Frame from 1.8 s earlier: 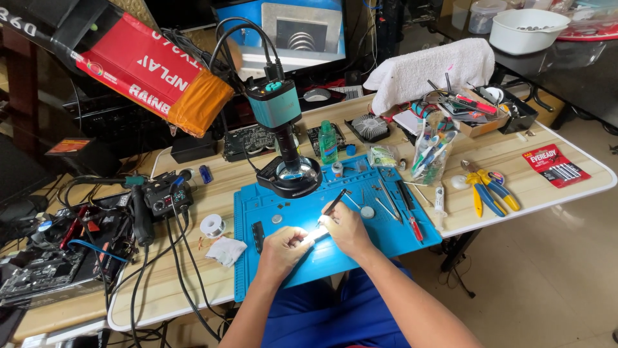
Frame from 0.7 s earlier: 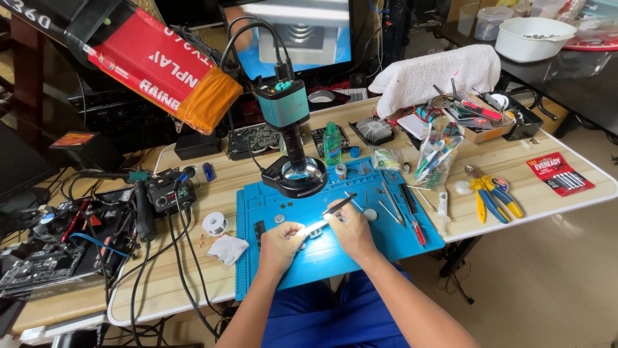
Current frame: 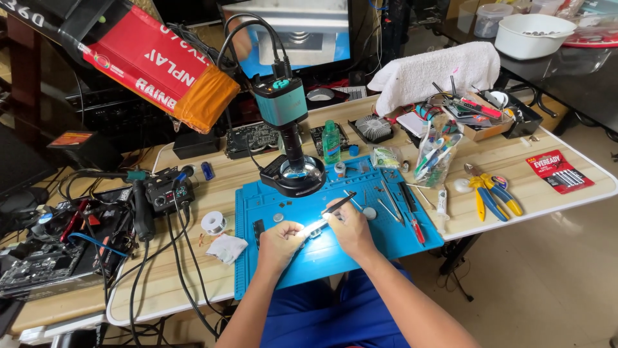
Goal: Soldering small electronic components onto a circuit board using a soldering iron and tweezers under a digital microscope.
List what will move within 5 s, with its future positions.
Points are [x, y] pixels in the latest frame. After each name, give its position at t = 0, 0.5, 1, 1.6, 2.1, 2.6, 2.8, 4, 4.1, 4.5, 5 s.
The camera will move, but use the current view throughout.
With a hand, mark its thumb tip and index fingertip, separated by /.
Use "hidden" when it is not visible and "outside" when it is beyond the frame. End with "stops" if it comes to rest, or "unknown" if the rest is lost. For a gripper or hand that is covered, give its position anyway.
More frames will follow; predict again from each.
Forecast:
right hand: [327, 216]/[326, 207] [322, 219]/[322, 214] [323, 220]/[322, 217] stops

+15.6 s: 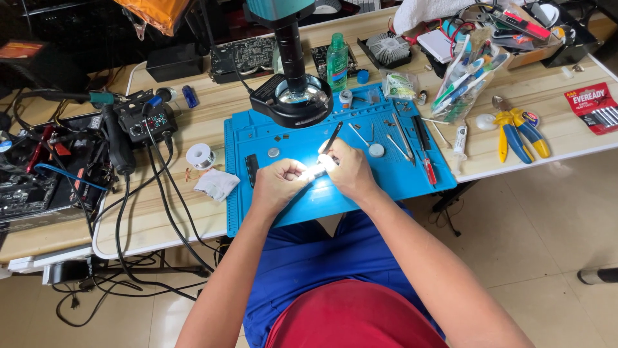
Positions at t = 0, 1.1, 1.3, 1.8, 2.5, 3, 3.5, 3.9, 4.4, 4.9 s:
black tweezers: [331, 139] [332, 139] [332, 139] [332, 139] [332, 139] [354, 137] [340, 144] stops
left hand: [309, 178]/[305, 172] [309, 178]/[305, 173] [309, 178]/[305, 173] [308, 178]/[305, 173] [308, 178]/[305, 173] [306, 174]/[304, 169] [298, 166]/[304, 170] [298, 168]/[304, 169] [301, 173]/[303, 166] [304, 177]/[304, 170]
right hand: [321, 157]/[323, 155] [322, 157]/[324, 156] [321, 157]/[323, 156] [321, 157]/[323, 155] [322, 156]/[322, 153] [341, 141]/[341, 136] [349, 159]/[346, 136] [328, 172]/[325, 163] [330, 173]/[323, 163] [335, 171]/[325, 161]

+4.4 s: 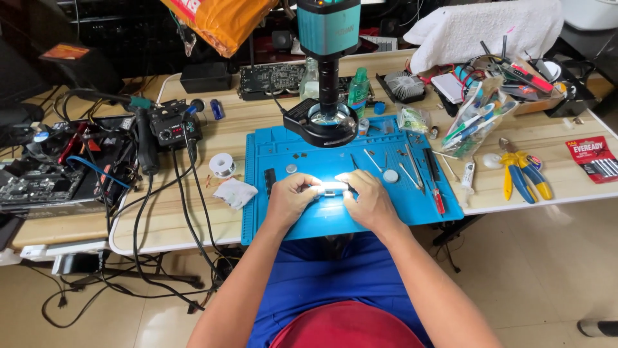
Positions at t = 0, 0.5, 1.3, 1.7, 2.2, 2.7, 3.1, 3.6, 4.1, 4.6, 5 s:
left hand: [318, 189]/[320, 183] [320, 194]/[320, 187] [325, 198]/[323, 190] [326, 197]/[323, 190] [325, 196]/[323, 190] [316, 185]/[320, 187] [313, 190]/[318, 192] [319, 198]/[319, 190] [297, 132]/[295, 122] [339, 104]/[317, 80] [335, 104]/[318, 86]

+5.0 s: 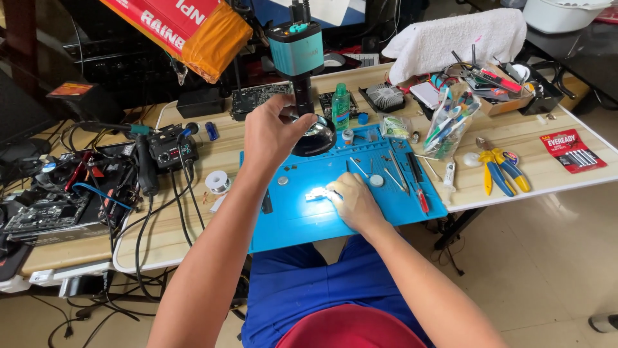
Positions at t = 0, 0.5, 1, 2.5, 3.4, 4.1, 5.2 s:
left hand: [313, 117]/[297, 102] [314, 118]/[299, 104] [314, 119]/[300, 103] [300, 211]/[300, 189] [305, 204]/[306, 196] [302, 191]/[304, 197] [300, 193]/[296, 210]

